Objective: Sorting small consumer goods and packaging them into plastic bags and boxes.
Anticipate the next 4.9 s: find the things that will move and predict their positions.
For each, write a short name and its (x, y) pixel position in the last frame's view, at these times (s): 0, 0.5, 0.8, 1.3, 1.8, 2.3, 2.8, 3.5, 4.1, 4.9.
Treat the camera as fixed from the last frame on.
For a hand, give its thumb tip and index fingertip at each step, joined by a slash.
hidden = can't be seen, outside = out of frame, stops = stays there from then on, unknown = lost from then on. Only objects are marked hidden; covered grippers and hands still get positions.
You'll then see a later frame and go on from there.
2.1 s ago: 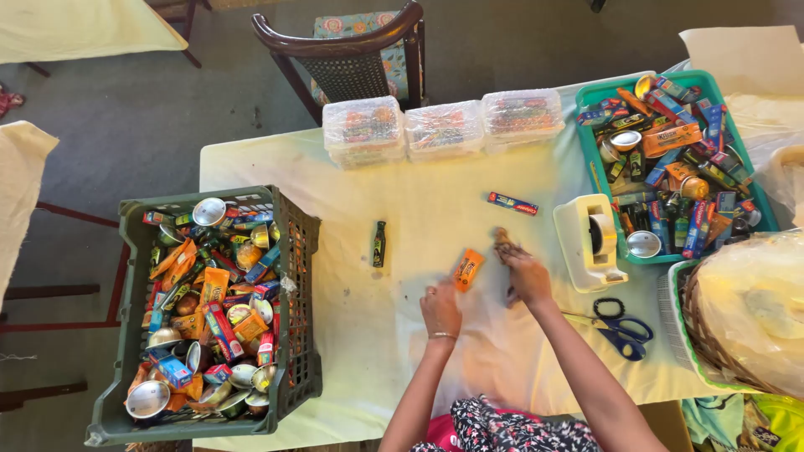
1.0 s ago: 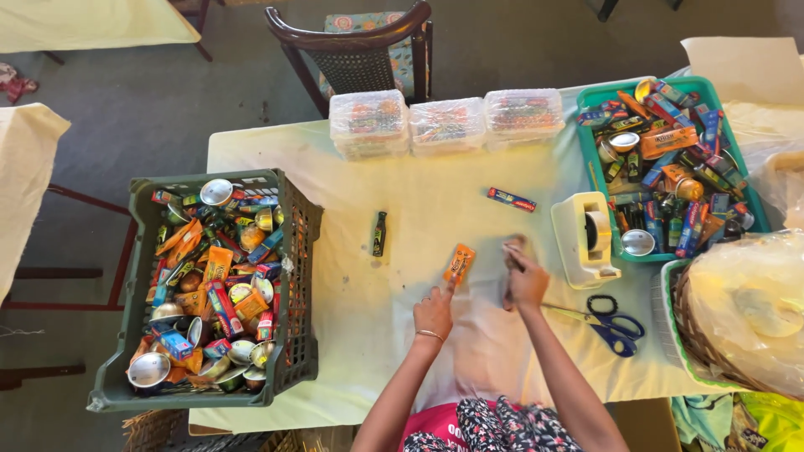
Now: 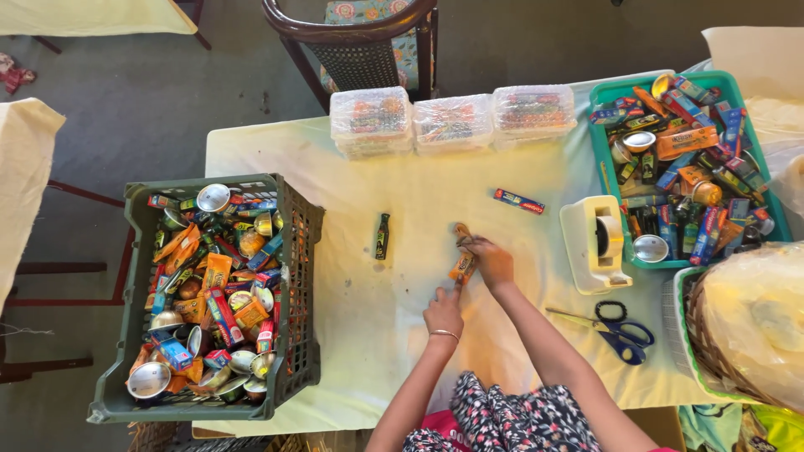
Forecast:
orange soap packet: (464, 266) (481, 265) (483, 257) (456, 264) (448, 265) (450, 259) (447, 267) (458, 259) (455, 272) (450, 295)
brownish wiping rag: (465, 239) (510, 311) (516, 313) (517, 312) (463, 268) (436, 253) (445, 248) (492, 286) (457, 274) (458, 285)
left hand: (450, 308)/(458, 277) (480, 271)/(474, 248) (486, 265)/(482, 256) (449, 303)/(463, 284) (459, 309)/(462, 286) (467, 314)/(466, 294) (458, 313)/(457, 285) (462, 258)/(453, 244) (461, 276)/(469, 274) (433, 260)/(461, 255)
right hand: (473, 251)/(462, 243) (520, 322)/(514, 303) (527, 328)/(521, 308) (523, 329)/(518, 310) (480, 285)/(468, 270) (449, 263)/(437, 260) (459, 267)/(446, 256) (501, 285)/(498, 274) (460, 277)/(453, 270) (463, 260)/(446, 249)

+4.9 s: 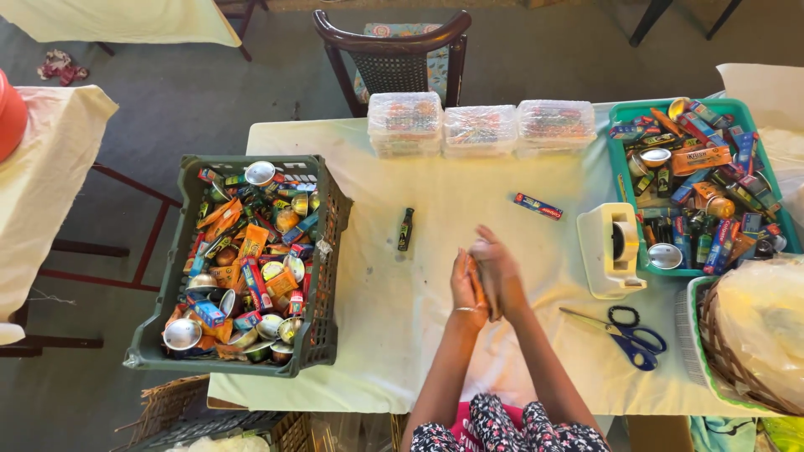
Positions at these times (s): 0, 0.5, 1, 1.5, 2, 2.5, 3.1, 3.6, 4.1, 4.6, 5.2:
orange soap packet: (476, 282) (442, 272) (471, 286) (468, 282) (465, 278) (462, 274) (459, 267) (471, 281) (454, 275) hidden hidden
brownish wiping rag: (485, 271) (473, 328) (460, 228) (434, 274) (458, 238) (457, 206) (478, 313) (466, 223) (450, 296) (454, 269) (490, 336)
left hand: (461, 248)/(488, 245) (415, 252)/(433, 236) (452, 253)/(474, 242) (435, 261)/(446, 239) (439, 243)/(460, 219) (432, 249)/(457, 226) (433, 246)/(449, 220) (439, 254)/(477, 242) (431, 261)/(450, 240) (441, 256)/(461, 241) (462, 282)/(455, 285)
right hand: (492, 247)/(475, 237) (466, 306)/(457, 287) (461, 227)/(452, 227) (426, 290)/(422, 275) (444, 251)/(443, 230) (452, 193)/(461, 205) (474, 315)/(462, 291) (459, 224)/(460, 215) (459, 313)/(447, 289) (455, 274)/(448, 258) (485, 309)/(478, 298)

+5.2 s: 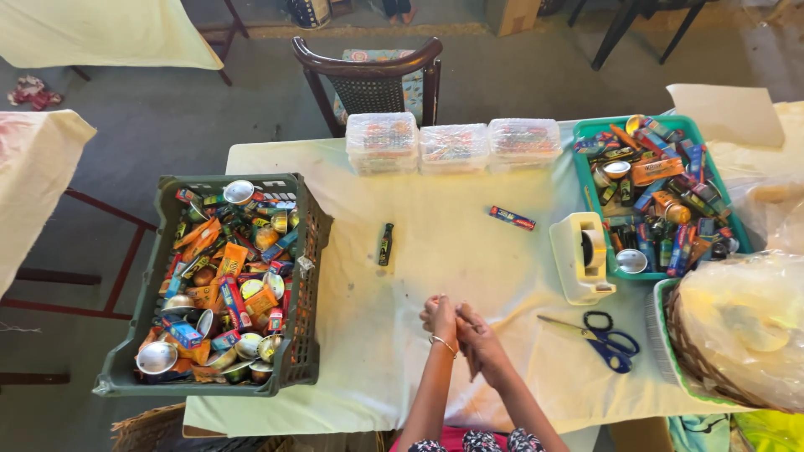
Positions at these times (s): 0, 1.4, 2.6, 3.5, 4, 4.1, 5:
orange soap packet: hidden hidden (466, 288) (432, 290) (438, 265) (480, 261) (467, 269)
brownish wiping rag: (467, 345) hidden (499, 298) (485, 277) (478, 266) (479, 267) (485, 280)
left hand: (440, 295)/(434, 298) (480, 272)/(476, 272) (444, 275)/(459, 265) (429, 285)/(440, 281) (438, 246)/(450, 241) (463, 244)/(466, 238) (441, 260)/(461, 258)
right hand: (461, 318)/(455, 309) (499, 281)/(482, 282) (496, 286)/(498, 290) (447, 298)/(452, 291) (490, 249)/(472, 251) (491, 246)/(469, 244) (480, 259)/(487, 283)

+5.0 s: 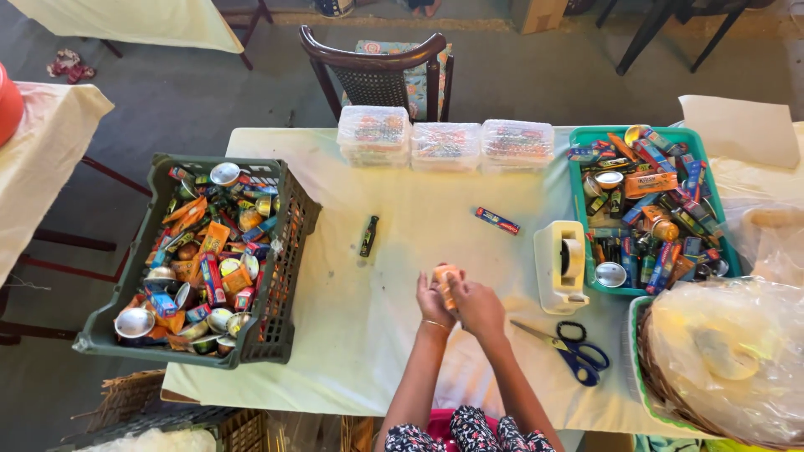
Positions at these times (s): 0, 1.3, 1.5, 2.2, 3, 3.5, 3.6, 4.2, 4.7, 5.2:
orange soap packet: (446, 284) (442, 318) (444, 309) (448, 295) (453, 276) (413, 219) (413, 219) (413, 219) (408, 211) (405, 215)
brownish wiping rag: (454, 301) (463, 306) (460, 297) (453, 294) (496, 319) (487, 301) (485, 301) (465, 310) (462, 312) (467, 324)
small dark bottle with green label: (368, 236) (368, 236) (368, 236) (368, 236) (368, 236) (368, 236) (392, 213) (395, 192) (396, 203) (390, 206)
left hand: (420, 274)/(438, 274) (419, 302)/(433, 295) (425, 292)/(438, 293) (453, 290)/(459, 287) (445, 257)/(451, 252) (404, 209)/(388, 194) (402, 216)/(378, 199) (392, 214)/(389, 183) (408, 216)/(400, 202) (503, 235)/(511, 223)
right hand: (450, 281)/(457, 304) (464, 298)/(459, 285) (459, 305)/(462, 286) (466, 297)/(466, 283) (512, 305)/(495, 315) (498, 296)/(487, 310) (494, 295)/(487, 304) (467, 311)/(470, 305) (463, 315)/(466, 308) (459, 318)/(465, 311)

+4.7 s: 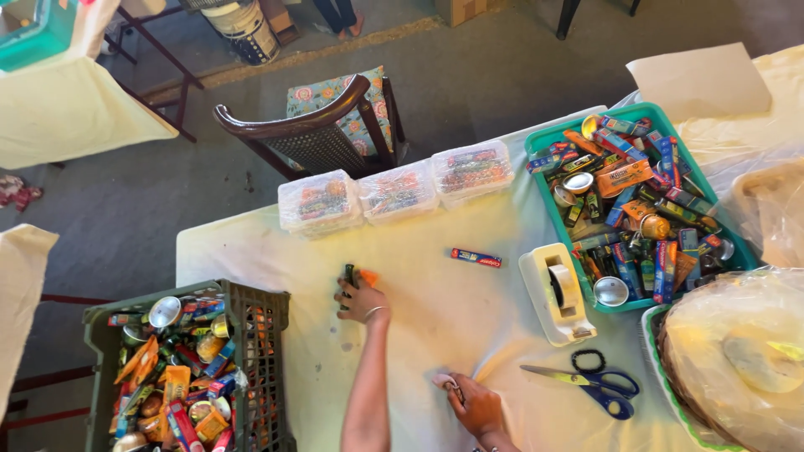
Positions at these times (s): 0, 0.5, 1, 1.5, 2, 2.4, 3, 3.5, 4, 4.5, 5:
brownish wiping rag: (447, 383) (457, 390) (454, 356) (418, 359) (441, 321) (452, 327) (447, 326) (478, 332) (438, 343) (446, 321) (453, 306)
small blue and red toothpaste box: (476, 257) (476, 271) (428, 334) (433, 326) (432, 338) (439, 339) (443, 339) (450, 339) (438, 320) (430, 327) (431, 323)
left hand: (368, 282)/(357, 268) (472, 277)/(477, 263) (415, 362)/(404, 345) (417, 354)/(410, 344) (426, 357)/(416, 348) (434, 357)/(423, 349) (440, 360)/(431, 352) (429, 348)/(430, 345) (425, 344)/(409, 331) stops
right hand: (449, 386)/(451, 376) (447, 386)/(452, 375) (449, 361)/(449, 352) (424, 365)/(415, 353) (441, 334)/(432, 322) (450, 329)/(445, 321) (450, 332)/(445, 322) (482, 325)/(482, 315) (434, 342)/(427, 328) (447, 326)/(438, 306) (454, 319)/(444, 301)

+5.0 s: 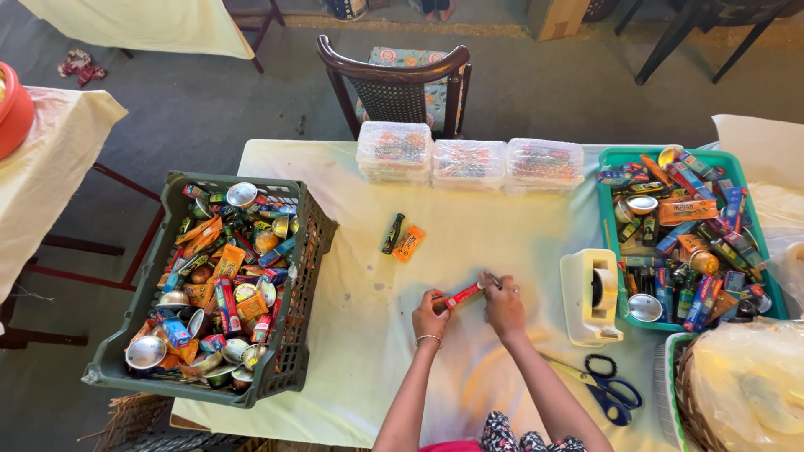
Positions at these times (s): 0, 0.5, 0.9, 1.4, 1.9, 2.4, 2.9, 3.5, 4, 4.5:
brownish wiping rag: (491, 282) (462, 304) (490, 294) (455, 315) (455, 315) (454, 312) (480, 306) (490, 298) (478, 298) (461, 311)
left hand: (449, 306)/(439, 294) (448, 304)/(442, 290) (453, 310)/(458, 303) (451, 316)/(448, 302) (449, 314)/(446, 304) (446, 315)/(445, 307) (444, 320)/(444, 307) (446, 319)/(437, 294) stops
right hand: (489, 295)/(484, 275) (460, 313)/(455, 289) (488, 304)/(487, 280) (465, 324)/(454, 304) (460, 322)/(452, 308) (461, 323)/(450, 302) (479, 319)/(471, 297) (487, 308)/(481, 289) (476, 310)/(466, 296) (463, 320)/(450, 301)

